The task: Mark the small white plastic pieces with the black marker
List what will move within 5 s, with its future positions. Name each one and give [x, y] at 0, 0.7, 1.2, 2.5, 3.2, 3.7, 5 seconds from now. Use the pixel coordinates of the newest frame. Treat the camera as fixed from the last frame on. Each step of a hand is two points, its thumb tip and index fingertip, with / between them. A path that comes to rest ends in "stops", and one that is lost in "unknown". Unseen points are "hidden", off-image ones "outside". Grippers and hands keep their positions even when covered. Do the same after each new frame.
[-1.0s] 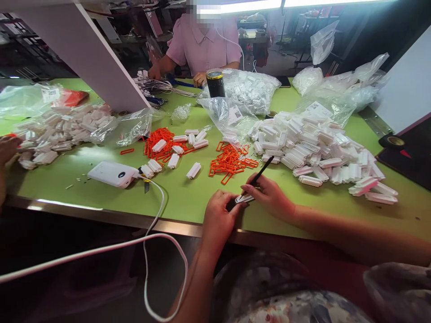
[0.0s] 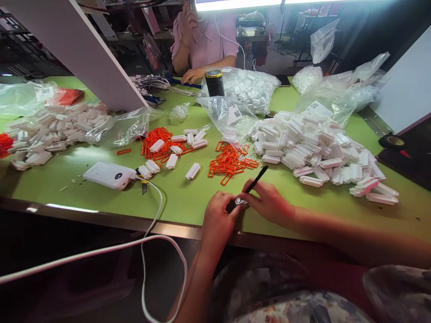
black marker: [255, 181] [261, 176] [267, 164] [287, 132] [267, 171] [265, 172] [254, 179]
small white plastic piece: [193, 170] [193, 170] [193, 170] [214, 183] [240, 199] stops
left hand: [242, 204]/[241, 201] [242, 205]/[241, 201] [242, 204]/[241, 200] [212, 187]/[210, 182] [239, 202]/[241, 196] stops
right hand: [238, 193]/[243, 197] [242, 188]/[246, 191] [253, 172]/[252, 181] [279, 131]/[272, 153] [249, 182]/[250, 187] [247, 185]/[250, 188] [240, 190]/[243, 195]

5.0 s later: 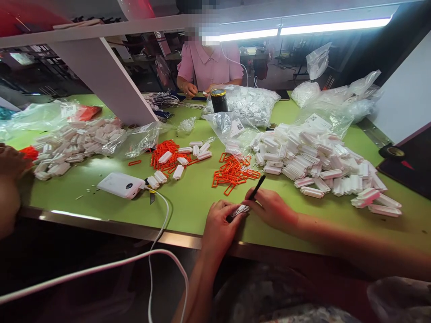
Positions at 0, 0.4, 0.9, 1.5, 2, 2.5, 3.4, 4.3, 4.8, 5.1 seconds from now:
black marker: [256, 189] [263, 180] [261, 184] [262, 182] [253, 195] [260, 183] [259, 185] [257, 188] [259, 185] [256, 189]
right hand: [242, 201]/[245, 205] [247, 191]/[250, 197] [245, 194]/[250, 199] [246, 191]/[249, 197] [242, 202]/[245, 205] [244, 195]/[245, 199] [243, 196]/[246, 199] stops

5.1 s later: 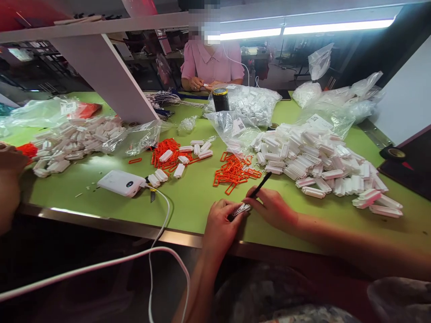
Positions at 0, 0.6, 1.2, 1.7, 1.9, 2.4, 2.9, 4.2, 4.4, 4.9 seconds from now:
black marker: [258, 188] [260, 188] [256, 198] [260, 190] [258, 193] [261, 189] [255, 203] [261, 187] stops
right hand: [244, 198]/[246, 201] [245, 198]/[246, 201] [243, 205]/[244, 208] [244, 200]/[245, 203] [243, 202]/[244, 204] [244, 200]/[246, 203] [241, 207]/[242, 212] [243, 198]/[245, 203] stops

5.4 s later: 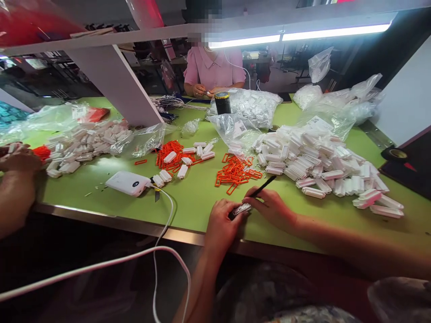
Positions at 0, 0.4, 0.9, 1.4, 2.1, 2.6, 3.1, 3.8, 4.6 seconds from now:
black marker: [261, 188] [260, 189] [257, 195] [260, 191] [257, 192] [234, 199] [253, 183] [246, 197] [248, 193]
right hand: [244, 198]/[245, 202] [243, 199]/[243, 203] [240, 203]/[241, 208] [242, 200]/[244, 205] [241, 202]/[242, 207] [229, 209]/[232, 208] [238, 194]/[240, 199] [235, 204]/[238, 208] [235, 203]/[239, 207]

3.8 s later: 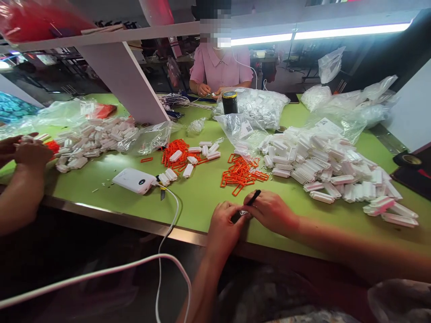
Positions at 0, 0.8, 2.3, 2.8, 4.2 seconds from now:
black marker: [253, 199] [255, 195] [255, 194] [255, 195] [258, 189]

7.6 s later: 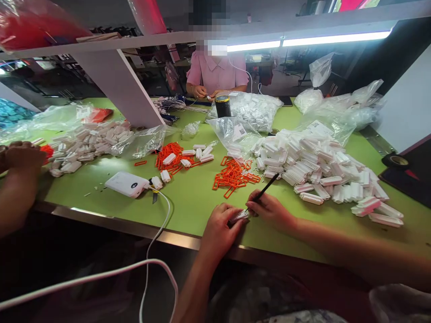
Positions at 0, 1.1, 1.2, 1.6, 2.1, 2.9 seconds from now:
black marker: [263, 190] [248, 198] [245, 204] [256, 192] [260, 188] [256, 196]
right hand: [246, 203]/[251, 205] [238, 209]/[242, 215] [237, 211]/[240, 217] [244, 204]/[247, 208] [245, 204]/[249, 204] [243, 209]/[245, 211]

